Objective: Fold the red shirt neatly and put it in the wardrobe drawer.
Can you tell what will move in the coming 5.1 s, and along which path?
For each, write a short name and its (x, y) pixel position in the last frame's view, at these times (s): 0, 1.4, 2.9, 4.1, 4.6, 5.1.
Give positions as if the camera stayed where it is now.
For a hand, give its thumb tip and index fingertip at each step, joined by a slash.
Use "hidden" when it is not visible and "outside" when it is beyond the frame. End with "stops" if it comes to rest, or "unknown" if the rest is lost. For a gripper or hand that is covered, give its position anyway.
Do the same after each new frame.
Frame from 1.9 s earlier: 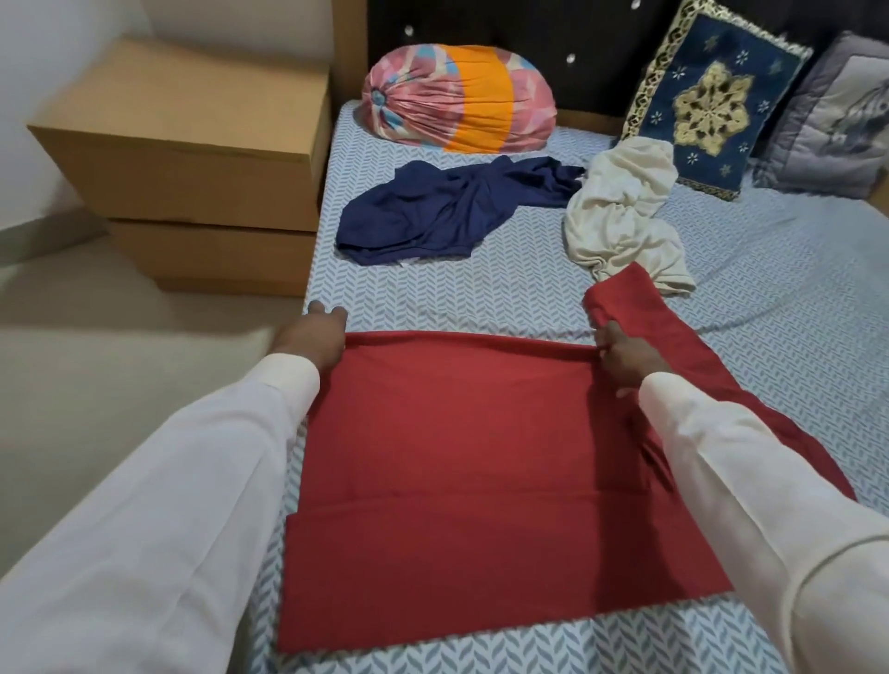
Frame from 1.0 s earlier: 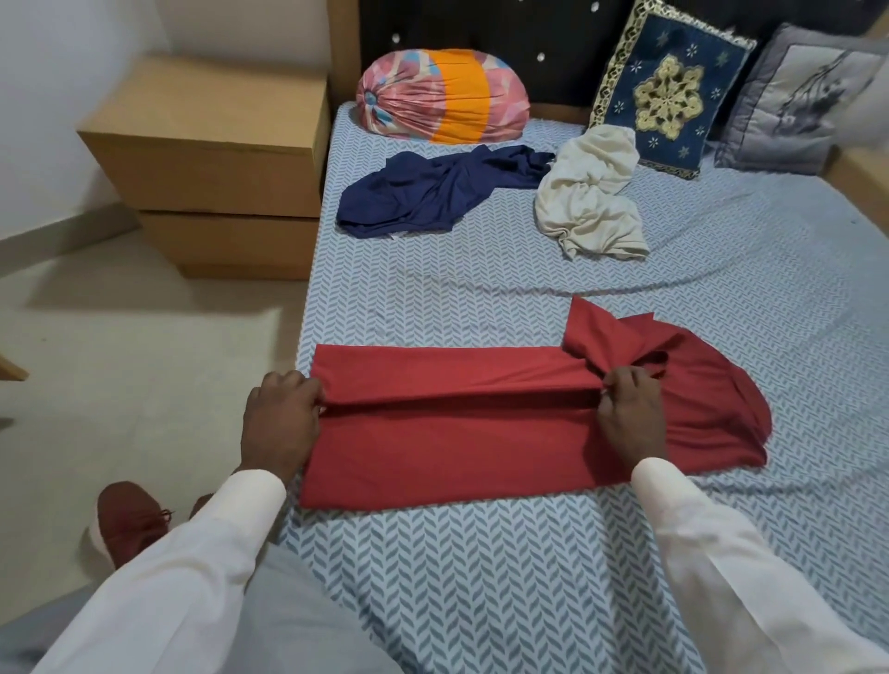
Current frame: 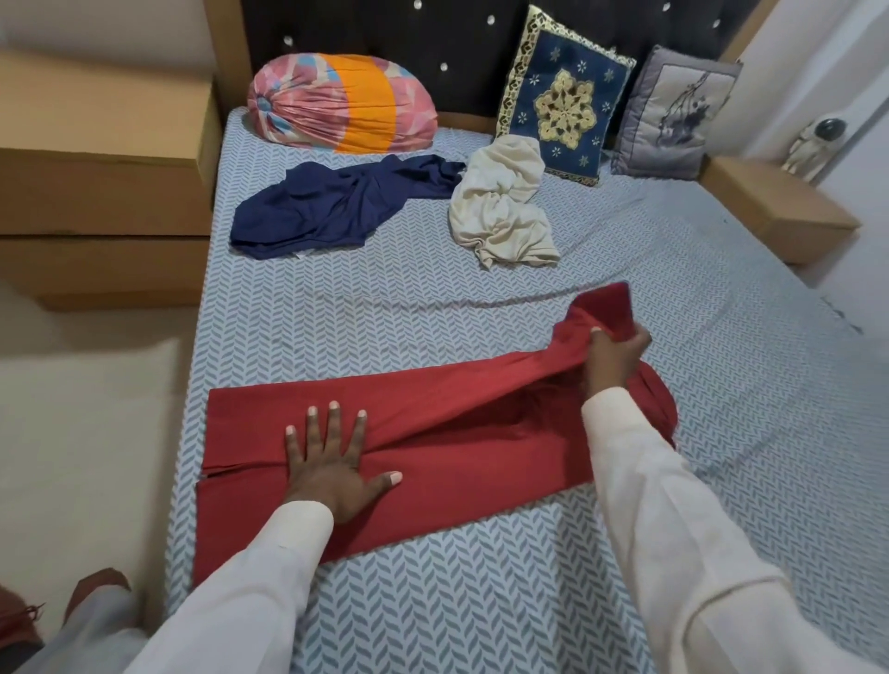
red polo shirt: (444, 445) (441, 441) (436, 440) (479, 443) (457, 445) (476, 443)
left hand: (401, 466)/(359, 407) (393, 465)/(369, 395) (396, 466)/(370, 393) (247, 526)/(210, 475) (232, 539)/(228, 541) (290, 535)/(288, 483)
right hand: (594, 332)/(625, 324) (628, 366)/(635, 365) (633, 408)/(635, 396) (405, 446)/(400, 427) (173, 472)/(224, 415) (284, 428)/(279, 420)

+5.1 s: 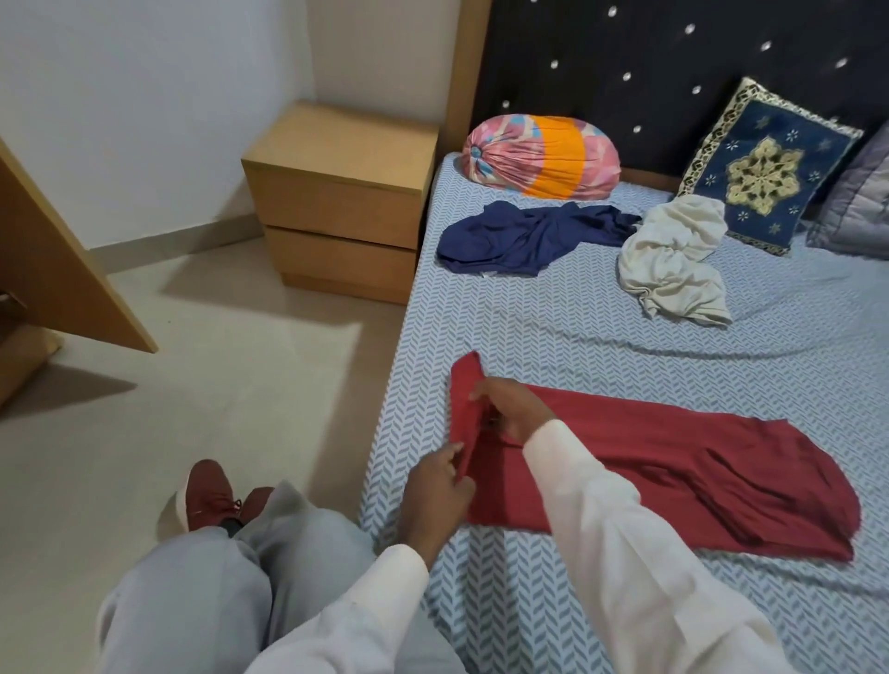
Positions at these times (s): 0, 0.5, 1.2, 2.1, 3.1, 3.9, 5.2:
red polo shirt: (639, 461) (647, 464) (643, 459) (543, 442) (590, 460) (612, 464) (623, 470)
left hand: (470, 484)/(468, 447) (492, 488)/(480, 454) (477, 496)/(465, 488) (331, 457)/(328, 453) (484, 548)/(511, 501) (520, 545)/(514, 513) (527, 523)/(521, 514)
right hand: (470, 404)/(468, 396) (494, 413)/(498, 376) (444, 396)/(469, 370) (343, 372)/(343, 366) (644, 458)/(637, 412) (687, 478)/(711, 426) (607, 539)/(622, 524)

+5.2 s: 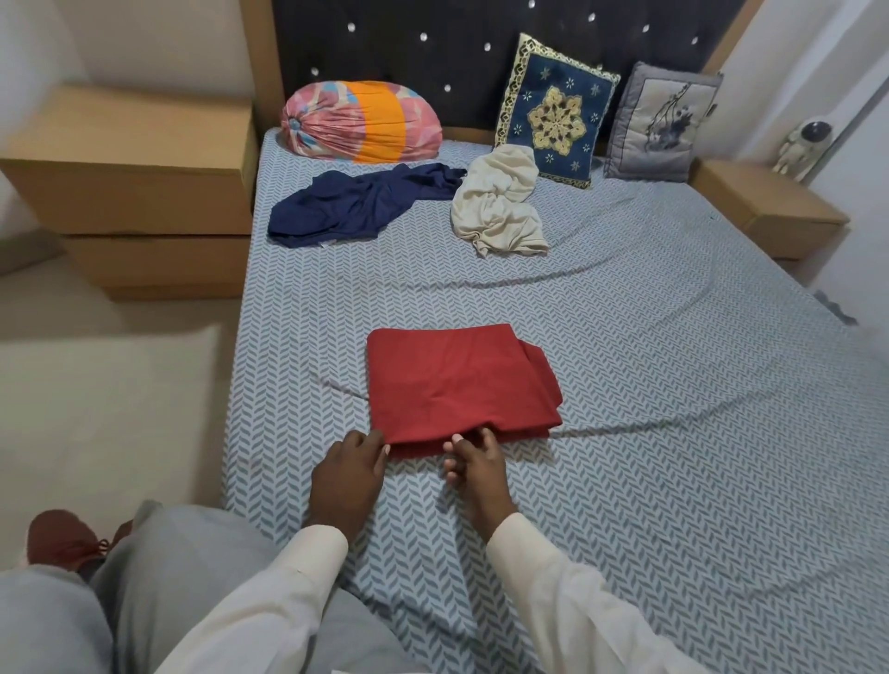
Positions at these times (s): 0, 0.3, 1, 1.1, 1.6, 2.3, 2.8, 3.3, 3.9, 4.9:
red polo shirt: (456, 385) (456, 387) (455, 389) (455, 389) (456, 389) (462, 384) (423, 392) (455, 356) (386, 378) (378, 405)
left hand: (383, 453)/(377, 448) (384, 463)/(377, 459) (374, 469)/(372, 456) (375, 469)/(372, 455) (384, 440)/(367, 441) (388, 452)/(372, 462) (383, 453)/(373, 459) (388, 436)/(367, 457) (264, 452)/(258, 448) (458, 487)/(448, 445)
right hand: (453, 446)/(466, 430) (452, 456)/(462, 458) (539, 390)/(545, 409) (536, 408)/(544, 417) (536, 422)/(556, 426) (395, 395)/(396, 393) (370, 344)/(365, 335) (355, 360)/(372, 347) (285, 379)/(285, 371) (467, 359)/(452, 360)

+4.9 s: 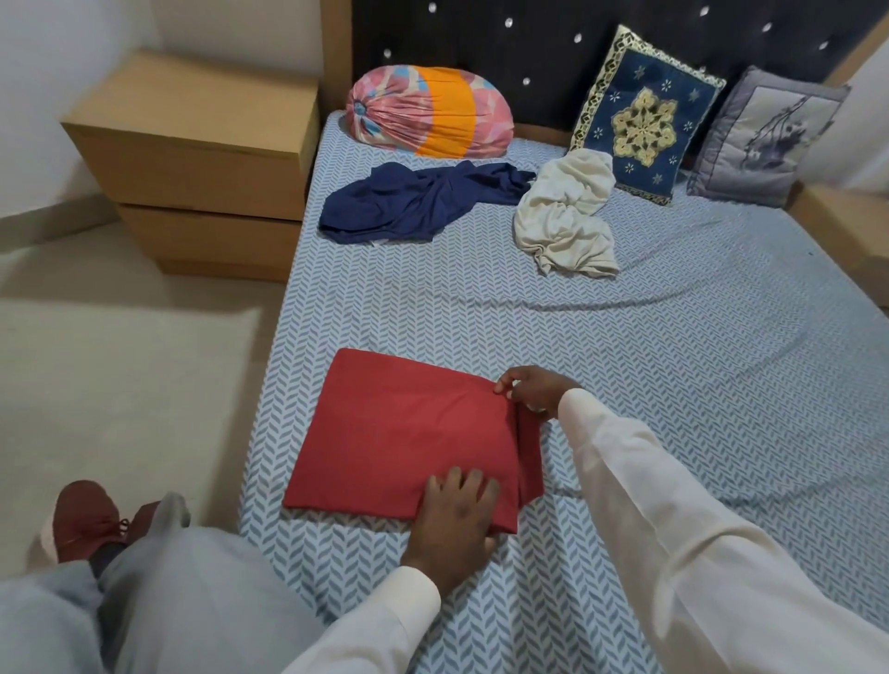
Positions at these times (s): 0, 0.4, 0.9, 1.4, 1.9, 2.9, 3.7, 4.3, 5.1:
red polo shirt: (414, 436) (417, 432) (436, 426) (466, 554) (434, 522) (431, 517) (430, 513) (429, 510) (433, 522)
left hand: (494, 549)/(487, 498) (493, 536)/(487, 509) (434, 479)/(433, 446) (378, 419)/(407, 407) (397, 593)/(354, 566) (378, 418)/(363, 425) (366, 396)/(355, 413) (352, 415)/(339, 451) (384, 543)/(343, 460)
right hand: (517, 396)/(501, 394) (517, 392)/(494, 397) (532, 397)/(527, 387) (589, 411)/(597, 405) (477, 560)/(495, 551) (487, 422)/(493, 435) (497, 417)/(505, 417) (502, 435)/(509, 443) (477, 527)/(507, 469)

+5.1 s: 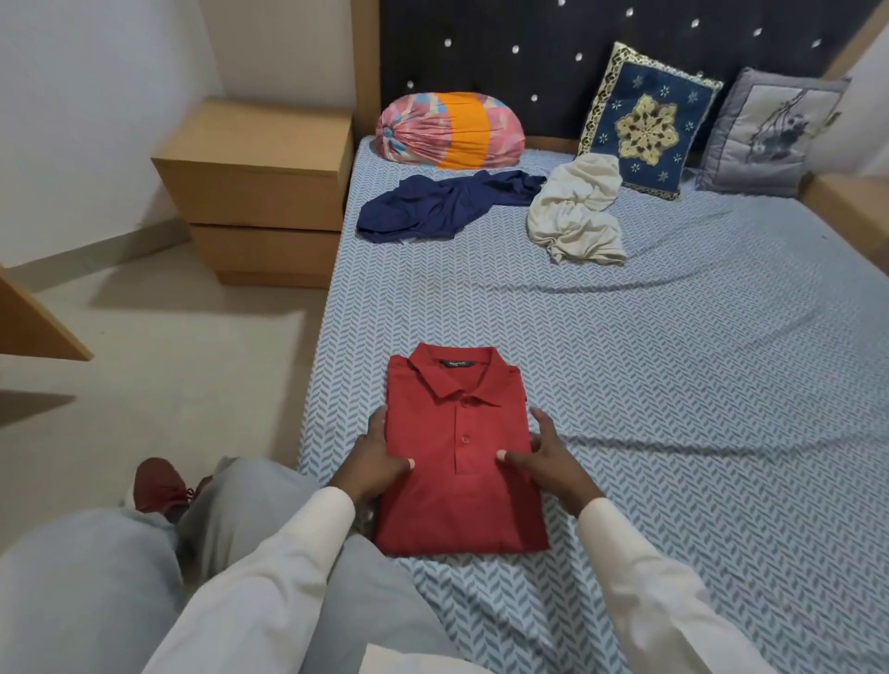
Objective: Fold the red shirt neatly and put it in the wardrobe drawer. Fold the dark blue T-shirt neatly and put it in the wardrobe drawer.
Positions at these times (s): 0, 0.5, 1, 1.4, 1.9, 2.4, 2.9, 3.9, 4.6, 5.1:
red polo shirt: (460, 453) (461, 450) (410, 405) (190, 302) outside hidden hidden outside hidden hidden
left hand: (420, 465)/(384, 406) (423, 454)/(399, 396) (375, 402)/(370, 336) (139, 303)/(184, 221) outside unknown
right hand: (497, 456)/(523, 413) (488, 453)/(502, 393) (461, 405)/(471, 344) (300, 323)/(318, 238) outside outside unknown

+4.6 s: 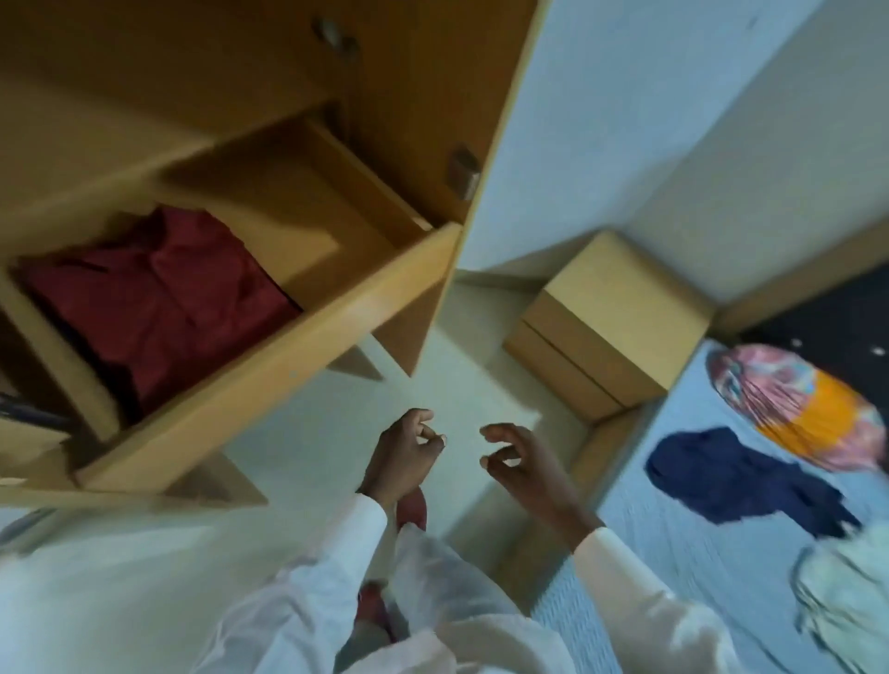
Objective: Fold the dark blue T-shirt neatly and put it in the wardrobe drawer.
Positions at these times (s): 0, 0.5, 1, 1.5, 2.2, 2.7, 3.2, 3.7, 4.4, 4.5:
dark blue T-shirt: (743, 482) (743, 482) (743, 482) (743, 482) (743, 482) (720, 555) (721, 614) outside outside outside
left hand: (443, 437)/(434, 416) (516, 556)/(512, 541) (564, 577)/(561, 565) (622, 613)/(622, 564) (624, 587)/(603, 563) (632, 588)/(635, 547) (657, 629)/(659, 624) outside outside outside
right hand: (484, 461)/(480, 436) (551, 559)/(545, 539) (609, 600)/(609, 587) (679, 626)/(682, 608) (691, 536)/(693, 503) (676, 636)/(662, 623) outside outside outside outside

